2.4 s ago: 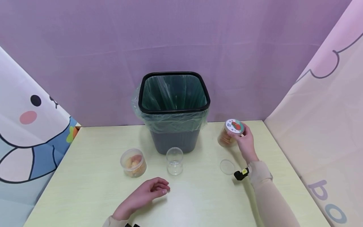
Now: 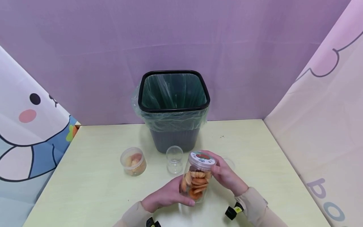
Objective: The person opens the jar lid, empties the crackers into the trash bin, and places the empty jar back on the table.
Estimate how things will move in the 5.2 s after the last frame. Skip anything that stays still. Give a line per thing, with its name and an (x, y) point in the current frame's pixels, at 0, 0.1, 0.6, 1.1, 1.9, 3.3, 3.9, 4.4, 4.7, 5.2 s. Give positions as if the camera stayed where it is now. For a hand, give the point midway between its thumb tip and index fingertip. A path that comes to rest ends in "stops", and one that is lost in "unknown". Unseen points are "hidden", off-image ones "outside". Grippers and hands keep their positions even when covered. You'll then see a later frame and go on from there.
jar lid with tomato label: (202, 159) (202, 158) (201, 157) (202, 156) (205, 157) (204, 157) (208, 158) (208, 159) (208, 161) (207, 165)
left hand: (199, 189) (199, 187) (195, 185) (195, 183) (194, 185) (192, 186) (191, 183) (193, 185) (194, 190) (193, 198)

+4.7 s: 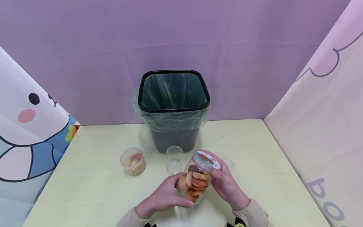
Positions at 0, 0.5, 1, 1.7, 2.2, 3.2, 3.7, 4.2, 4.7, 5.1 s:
tall clear plastic jar: (195, 181) (196, 186) (193, 178) (193, 177) (195, 184) (193, 179) (191, 174) (192, 177) (193, 180) (195, 183)
bunch of round orange crackers: (194, 185) (194, 190) (191, 182) (192, 180) (193, 187) (191, 184) (189, 179) (190, 181) (191, 184) (193, 188)
left hand: (194, 190) (193, 198) (191, 188) (191, 185) (193, 195) (191, 189) (187, 182) (189, 183) (191, 188) (193, 193)

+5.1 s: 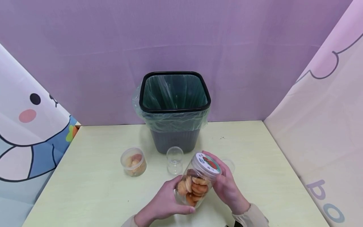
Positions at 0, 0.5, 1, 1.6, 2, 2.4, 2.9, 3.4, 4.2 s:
tall clear plastic jar: (196, 184) (196, 183) (189, 181) (177, 175) (176, 174) (176, 173) (175, 173) (173, 172) (160, 165)
jar lid with tomato label: (208, 164) (213, 162) (219, 158) (220, 161) (218, 167) (217, 169) (215, 173) stops
bunch of round orange crackers: (193, 189) (192, 190) (186, 187) (175, 182) (174, 180) (175, 180) (173, 179) (172, 178) (158, 172)
left hand: (193, 194) (192, 197) (187, 193) (175, 187) (174, 185) (174, 185) (174, 184) (172, 183) (159, 177)
right hand: (208, 163) (212, 161) (219, 158) (220, 164) (218, 168) (218, 170) (215, 173) (217, 171) (220, 154)

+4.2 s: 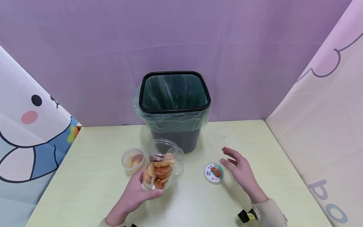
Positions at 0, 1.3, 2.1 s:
tall clear plastic jar: (160, 165) (121, 130) (122, 107)
bunch of round orange crackers: (158, 172) (121, 135) (121, 112)
left hand: (159, 177) (121, 140) (119, 118)
right hand: (221, 154) (202, 92) (199, 91)

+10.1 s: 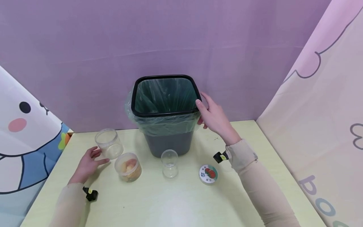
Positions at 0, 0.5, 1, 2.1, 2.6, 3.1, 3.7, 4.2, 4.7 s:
small biscuit jar with translucent lid: (129, 168) (129, 168) (129, 166) (144, 176) (158, 182) (171, 187) (181, 187) (185, 187) (183, 182)
left hand: (102, 153) (104, 164) (121, 168) (143, 179) (156, 186) (170, 190) (180, 191) (182, 196) (182, 192)
right hand: (197, 96) (207, 116) (205, 145) (185, 172) (178, 179) (178, 183) (182, 180) (188, 174) (187, 170)

